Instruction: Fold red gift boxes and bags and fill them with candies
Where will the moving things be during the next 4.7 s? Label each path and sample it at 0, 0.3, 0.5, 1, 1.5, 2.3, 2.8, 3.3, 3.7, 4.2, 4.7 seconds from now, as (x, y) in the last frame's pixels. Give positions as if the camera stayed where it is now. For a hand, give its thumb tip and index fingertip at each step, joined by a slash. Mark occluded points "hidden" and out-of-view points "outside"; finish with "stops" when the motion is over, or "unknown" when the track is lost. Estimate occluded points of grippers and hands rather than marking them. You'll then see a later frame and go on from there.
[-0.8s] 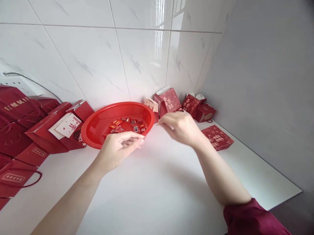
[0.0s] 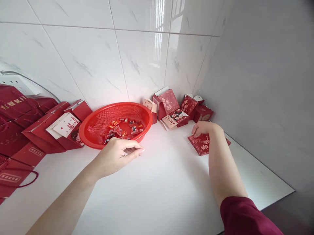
red floral gift bag: (206, 143) (192, 142) (175, 142) (136, 173) (131, 182) (130, 164) (130, 171) (132, 176) (132, 180) (133, 174) (130, 175)
left hand: (143, 152)/(143, 155) (142, 152)/(142, 154) (143, 149)/(143, 139) (137, 148)/(137, 156) (135, 163)/(133, 173) (130, 164)/(137, 148) (130, 159)/(138, 156) (133, 168)/(129, 184) (133, 172)/(121, 192) (128, 160)/(131, 166) (112, 171)/(129, 176)

